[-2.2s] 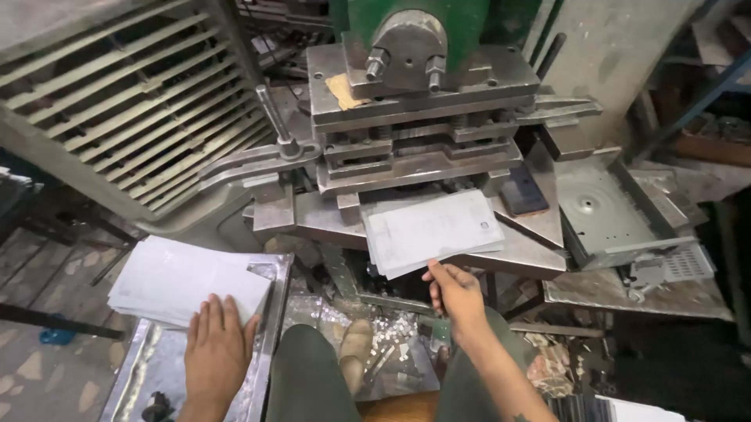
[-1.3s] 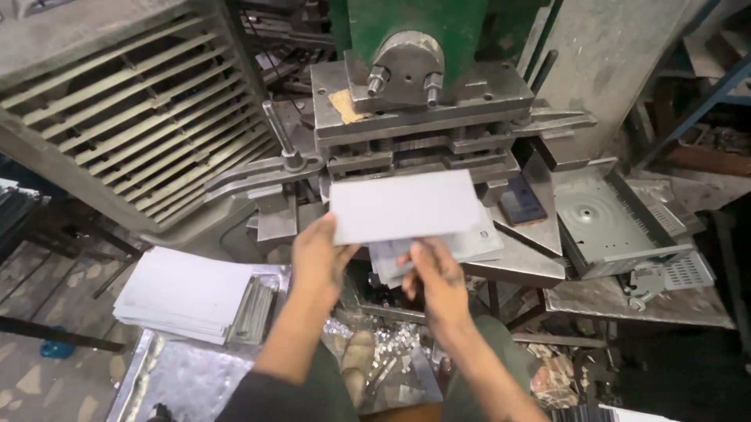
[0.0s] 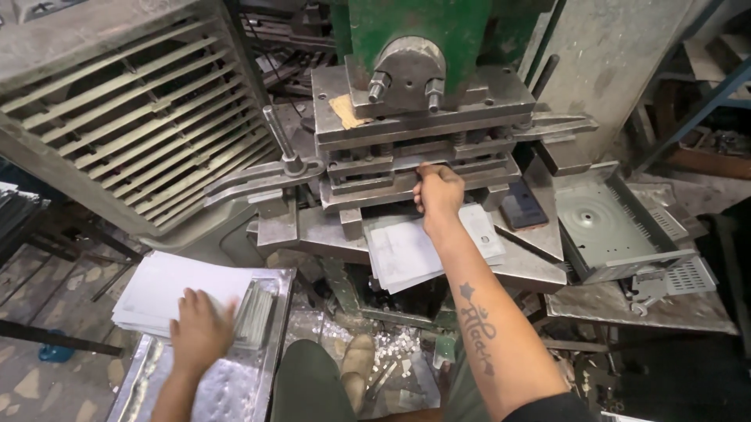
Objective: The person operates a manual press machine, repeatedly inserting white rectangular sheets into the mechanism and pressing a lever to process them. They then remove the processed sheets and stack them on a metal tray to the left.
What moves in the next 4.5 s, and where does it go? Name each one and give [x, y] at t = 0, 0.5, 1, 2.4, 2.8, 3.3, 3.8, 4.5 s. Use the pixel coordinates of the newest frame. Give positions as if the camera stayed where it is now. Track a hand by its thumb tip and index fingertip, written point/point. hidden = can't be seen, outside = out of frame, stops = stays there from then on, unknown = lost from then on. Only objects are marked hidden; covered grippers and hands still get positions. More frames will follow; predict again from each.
white rectangular metal sheet: [420, 159] [424, 161] [429, 223] [423, 248] [423, 248] [423, 248] hidden hidden
white rectangular metal sheet: [182, 288] [182, 288] [198, 296] [414, 160] [418, 159] [424, 168] [437, 248] [426, 259]
white rectangular metal sheet: hidden hidden hidden [185, 291] [185, 291] [215, 300] [209, 297] [399, 213]
left hand: [233, 305]/[197, 291] [229, 303]/[187, 291] [239, 337]/[215, 310] [280, 286]/[292, 281] [194, 279]/[188, 277] [275, 333]/[228, 313] [249, 322]/[226, 300] [334, 240]/[338, 235]
right hand: [428, 166]/[416, 169] [430, 165]/[421, 170] [439, 254]/[438, 261] [412, 172]/[408, 168] [423, 168]/[415, 170] [430, 170]/[424, 168] [441, 276]/[433, 279] [414, 256]/[407, 244]

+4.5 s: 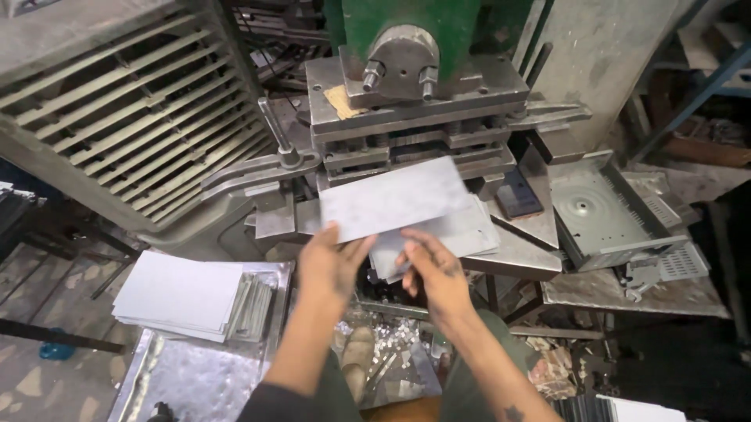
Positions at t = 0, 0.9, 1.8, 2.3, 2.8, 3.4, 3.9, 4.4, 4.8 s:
white rectangular metal sheet: [394, 200] [403, 163] [415, 151] [412, 154] [426, 195] [428, 227] stops
white rectangular metal sheet: [180, 291] [180, 291] [180, 291] [183, 292] [187, 297] [195, 293] [187, 294] [309, 254] [414, 189]
left hand: [330, 228]/[334, 223] [335, 200]/[356, 205] [217, 261]/[197, 264] [239, 327]/[209, 301] [231, 336]/[207, 311] [154, 298]/[142, 276] [219, 341]/[213, 305] [227, 280]/[231, 273] [345, 212]/[347, 206]
right hand: [410, 243]/[403, 231] [405, 174]/[396, 178] [420, 157]/[416, 159] [424, 153]/[415, 158] [433, 225]/[430, 229] [435, 262]/[429, 280] [436, 278]/[431, 295] [408, 293]/[398, 295] [420, 225]/[412, 225]

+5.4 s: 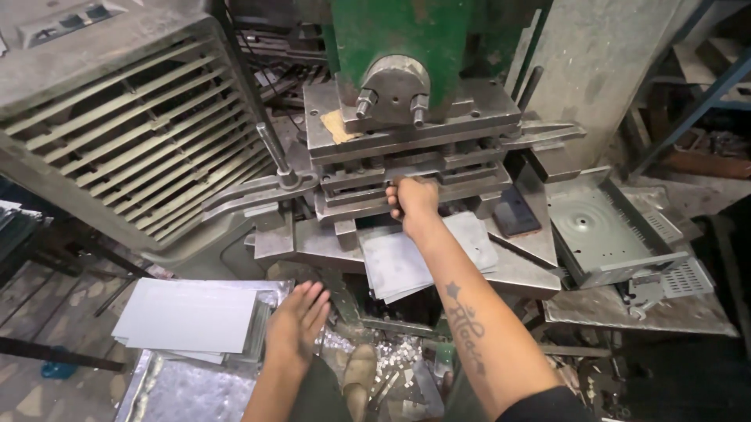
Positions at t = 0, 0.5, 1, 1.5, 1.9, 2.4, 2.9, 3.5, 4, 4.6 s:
white rectangular metal sheet: [413, 173] [412, 172] [412, 175] [414, 184] [426, 253] [417, 255] stops
white rectangular metal sheet: [188, 315] [188, 315] [188, 315] [188, 315] [188, 317] [178, 292] [409, 207] [410, 169] [411, 171] [412, 177]
left hand: [298, 294]/[307, 285] [289, 305]/[300, 298] [284, 313]/[294, 306] [249, 307]/[256, 298] [248, 340]/[215, 322] [118, 301]/[103, 306] [349, 225]/[353, 223] [271, 288]/[271, 278] [248, 283]/[252, 275] [244, 358]/[217, 333]
right hand: [399, 181]/[393, 183] [424, 177]/[416, 179] [414, 180]/[409, 180] [415, 193]/[413, 196] [430, 279]/[424, 283] [424, 286]/[415, 301] [416, 233]/[407, 238] [411, 181]/[406, 177] [416, 178]/[413, 181] [417, 177]/[408, 183]

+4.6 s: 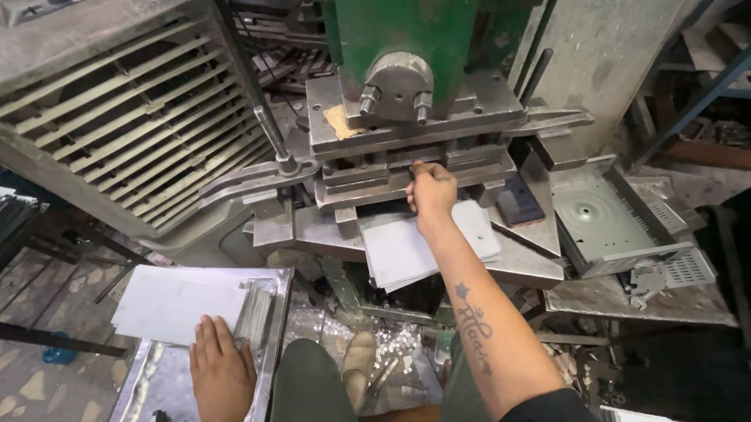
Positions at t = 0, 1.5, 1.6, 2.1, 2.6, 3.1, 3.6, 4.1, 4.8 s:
white rectangular metal sheet: [415, 164] [419, 244] [419, 244] [419, 244] [419, 244] [419, 244] [419, 244] hidden hidden
white rectangular metal sheet: [184, 304] [376, 228] [409, 207] [422, 157] [417, 155] [415, 157] [420, 160] [434, 233] [418, 245]
white rectangular metal sheet: hidden [174, 301] [174, 301] [174, 301] [174, 301] [174, 301] [174, 301] [201, 307] [402, 182]
left hand: [245, 347]/[217, 322] [299, 244]/[311, 234] [335, 226]/[337, 218] [312, 246]/[326, 245] [210, 276]/[221, 271] [252, 336]/[213, 314] [223, 302]/[181, 293] [175, 305]/[167, 287] [344, 201]/[348, 197]
right hand: [420, 164]/[411, 170] [400, 272]/[396, 265] [407, 237]/[401, 239] [405, 168]/[402, 167] [421, 162]/[415, 162] [420, 162]/[412, 165] [424, 163]/[420, 165] [442, 262]/[433, 264] [413, 197]/[407, 201]

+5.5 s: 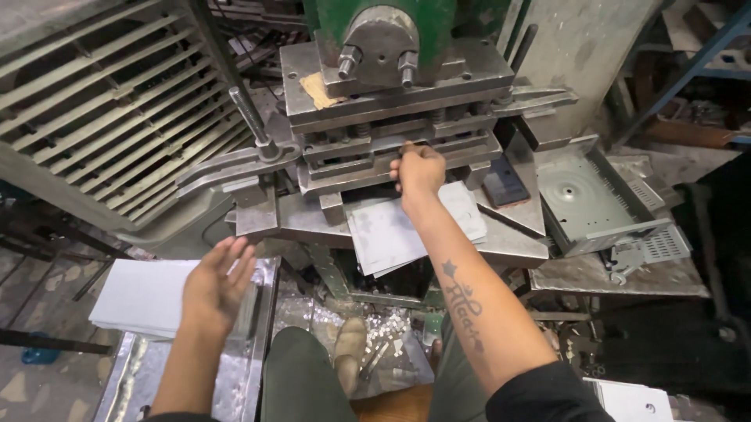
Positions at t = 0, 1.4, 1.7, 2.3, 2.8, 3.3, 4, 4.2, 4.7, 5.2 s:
white rectangular metal sheet: [399, 142] [411, 155] [412, 224] [402, 237] [402, 237] [402, 237] [402, 237] [402, 237] [402, 237] hidden
white rectangular metal sheet: [153, 294] [153, 294] [159, 304] [325, 217] [397, 153] [398, 142] [398, 144] [398, 142] [408, 202] [412, 231]
left hand: [219, 246]/[226, 241] [236, 308]/[185, 288] [229, 334]/[202, 311] [261, 237]/[270, 228] [319, 198]/[341, 196] [221, 267]/[226, 257] [232, 307]/[178, 287] stops
right hand: [408, 149]/[401, 154] [406, 167]/[404, 168] [418, 252]/[414, 257] [385, 246]/[380, 244] [388, 161]/[385, 162] [406, 149]/[400, 151] [407, 146]/[398, 147] [406, 143]/[399, 150] [418, 230]/[416, 231] [449, 280]/[442, 296]

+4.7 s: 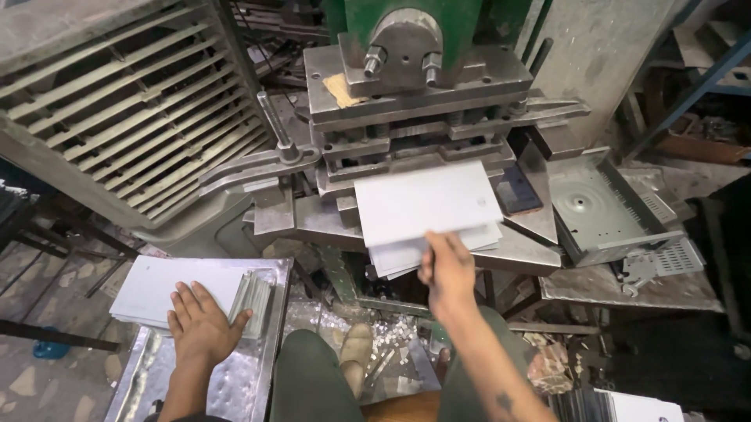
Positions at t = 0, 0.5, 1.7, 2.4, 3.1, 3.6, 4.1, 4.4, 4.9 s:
white rectangular metal sheet: [427, 204] [429, 233] stops
white rectangular metal sheet: [175, 290] [175, 290] [180, 290] [184, 256] [402, 143] [403, 141] [417, 140] stops
left hand: [246, 311]/[191, 286] [244, 308]/[189, 284] [233, 314]/[199, 287] [105, 289]/[116, 286] [345, 179]/[359, 181] [272, 245]/[282, 237] [252, 290]/[204, 264] [248, 301]/[201, 269] [246, 299]/[202, 268]
right hand: [430, 235]/[429, 236] [460, 286]/[452, 301] [413, 367]/[419, 368] [414, 338]/[409, 341] [398, 151]/[394, 154] [401, 145]/[396, 149] [406, 145]/[398, 146] [423, 143]/[415, 142] [423, 140]/[414, 145]

